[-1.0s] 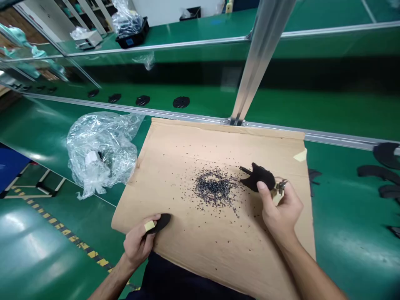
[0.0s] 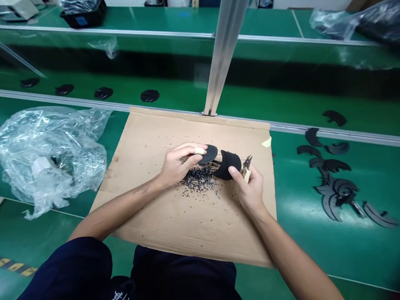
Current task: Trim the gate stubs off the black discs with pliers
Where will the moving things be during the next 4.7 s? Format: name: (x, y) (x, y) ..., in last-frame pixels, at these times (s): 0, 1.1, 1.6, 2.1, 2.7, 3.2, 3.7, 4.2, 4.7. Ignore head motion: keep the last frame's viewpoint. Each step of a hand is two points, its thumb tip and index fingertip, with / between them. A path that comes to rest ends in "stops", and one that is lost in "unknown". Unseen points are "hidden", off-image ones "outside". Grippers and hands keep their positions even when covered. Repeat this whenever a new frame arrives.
yellow-handled cutting pliers: (246, 169) (241, 175) (240, 176) (240, 178) (235, 185) (234, 186) (233, 186) (237, 181) (229, 179)
black plastic disc: (207, 154) (211, 166) (211, 165) (207, 172) (208, 176) (208, 182) (208, 182) (204, 173) (205, 174)
curved black plastic piece: (228, 165) (227, 169) (227, 169) (223, 174) (221, 179) (221, 183) (221, 182) (215, 175) (214, 176)
left hand: (204, 156)/(207, 153) (214, 168)/(208, 162) (216, 167)/(214, 163) (215, 172)/(217, 171) (219, 180)/(223, 169) (217, 181)/(224, 172) (220, 185)/(222, 176) (218, 177)/(219, 167) (217, 179)/(220, 171)
right hand: (228, 164)/(233, 170) (223, 167)/(226, 171) (222, 170)/(226, 172) (221, 174)/(225, 167) (221, 180)/(220, 178) (221, 180)/(220, 180) (221, 181)/(219, 180) (222, 176)/(221, 172) (227, 174)/(220, 169)

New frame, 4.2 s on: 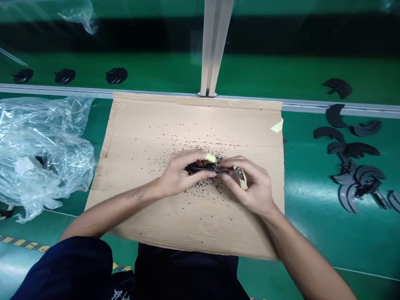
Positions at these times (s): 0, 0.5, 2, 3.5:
yellow-handled cutting pliers: (241, 177) (230, 173) (229, 184) (241, 169)
black plastic disc: (201, 168) (202, 170) (212, 170) (202, 151)
curved black plastic piece: (214, 170) (212, 172) (220, 170) (217, 155)
left hand: (217, 173)/(218, 161) (216, 175)/(220, 166) (209, 167)/(214, 163) (201, 148)/(206, 143)
right hand: (222, 171)/(221, 166) (229, 167)/(220, 162) (225, 173)/(220, 172) (237, 165)/(227, 163)

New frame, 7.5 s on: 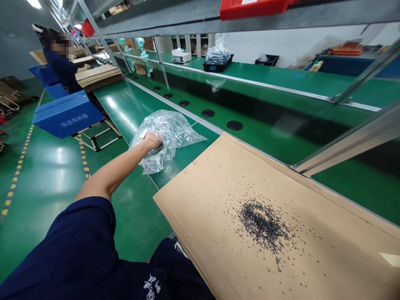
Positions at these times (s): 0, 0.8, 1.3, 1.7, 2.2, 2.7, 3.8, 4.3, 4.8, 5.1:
yellow-handled cutting pliers: hidden hidden (305, 285) (302, 271) (306, 266) (306, 259) (308, 282) (302, 280) (319, 280) (292, 260)
black plastic disc: (157, 143) (199, 153) (274, 222) (273, 217) (270, 219) (270, 224) (270, 238) (270, 247) (264, 236) (268, 242)
curved black plastic piece: hidden hidden (292, 251) (288, 244) (286, 240) (289, 241) (290, 258) (287, 261) (278, 247) (280, 252)
left hand: (172, 142)/(166, 140) (195, 152)/(199, 146) (274, 227)/(290, 213) (275, 221)/(292, 209) (274, 222)/(281, 209) (278, 224)/(282, 211) (287, 257)/(298, 247) (282, 256)/(301, 253) (276, 251)/(288, 240) (276, 256)/(290, 247)

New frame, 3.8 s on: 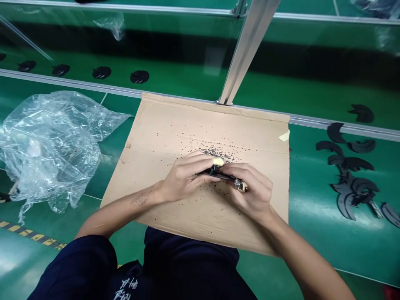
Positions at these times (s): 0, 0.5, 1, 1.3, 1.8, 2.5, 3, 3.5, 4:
yellow-handled cutting pliers: (240, 185) (238, 186) (247, 178) (232, 174) (230, 178) (236, 176) (232, 194) (225, 178) (221, 180)
black plastic disc: (209, 172) (211, 178) (204, 172) (208, 175) (208, 178) (205, 174) (209, 172) (208, 179) (209, 182)
curved black plastic piece: (225, 177) (224, 180) (215, 174) (218, 177) (218, 179) (215, 176) (216, 175) (220, 183) (220, 185)
left hand: (222, 178)/(227, 165) (220, 180)/(227, 169) (216, 178)/(220, 164) (217, 181)/(223, 169) (216, 182)/(223, 171) (216, 179)/(216, 170) (200, 168)/(211, 168) (201, 177)/(212, 173) (203, 182)/(212, 175)
right hand: (228, 176)/(221, 173) (226, 176)/(218, 175) (227, 174)/(227, 167) (230, 172)/(228, 169) (233, 173)/(228, 175) (229, 174)/(226, 177) (228, 181)/(220, 180) (232, 171)/(223, 171) (231, 171)/(224, 176)

